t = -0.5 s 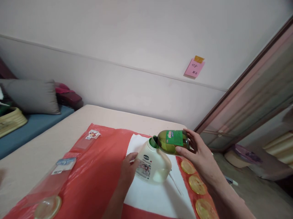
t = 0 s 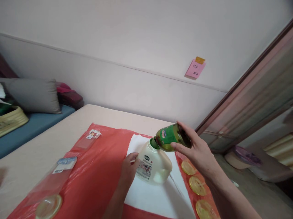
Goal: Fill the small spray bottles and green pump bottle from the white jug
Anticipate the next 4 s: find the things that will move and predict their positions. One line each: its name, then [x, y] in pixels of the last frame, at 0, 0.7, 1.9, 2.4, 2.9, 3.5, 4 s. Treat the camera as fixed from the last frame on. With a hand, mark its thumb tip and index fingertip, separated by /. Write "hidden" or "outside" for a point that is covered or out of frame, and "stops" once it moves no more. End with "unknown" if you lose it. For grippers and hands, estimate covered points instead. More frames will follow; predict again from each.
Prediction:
green pump bottle: [171, 137] [169, 135] [179, 158] [158, 194] [160, 198] [161, 193] [159, 192]
black pump head with white tube: [175, 183] [175, 183] [175, 183] [175, 183] [170, 166] [220, 171] [173, 174]
left hand: [140, 158]/[141, 155] [140, 158]/[141, 156] [136, 156]/[136, 154] [168, 197]/[163, 176] [171, 210]/[153, 175] [163, 207]/[153, 175] [163, 203]/[153, 174]
right hand: [172, 141]/[177, 122] [167, 138]/[170, 118] [181, 168]/[187, 151] [160, 209]/[180, 184] [172, 170]/[172, 167] [225, 168]/[227, 167] [177, 183]/[178, 174]

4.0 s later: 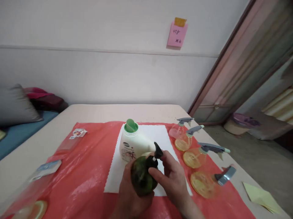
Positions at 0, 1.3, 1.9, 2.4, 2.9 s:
green pump bottle: [144, 176] [106, 146] stops
black pump head with white tube: [155, 156] [104, 135] stops
yellow spray bottle with grey trigger: [205, 184] [205, 184] [205, 183] [173, 195] [166, 204]
right hand: [152, 165]/[154, 155] [216, 187]/[216, 178] [222, 177]/[220, 174] [192, 186]/[188, 172] [191, 191]/[179, 171]

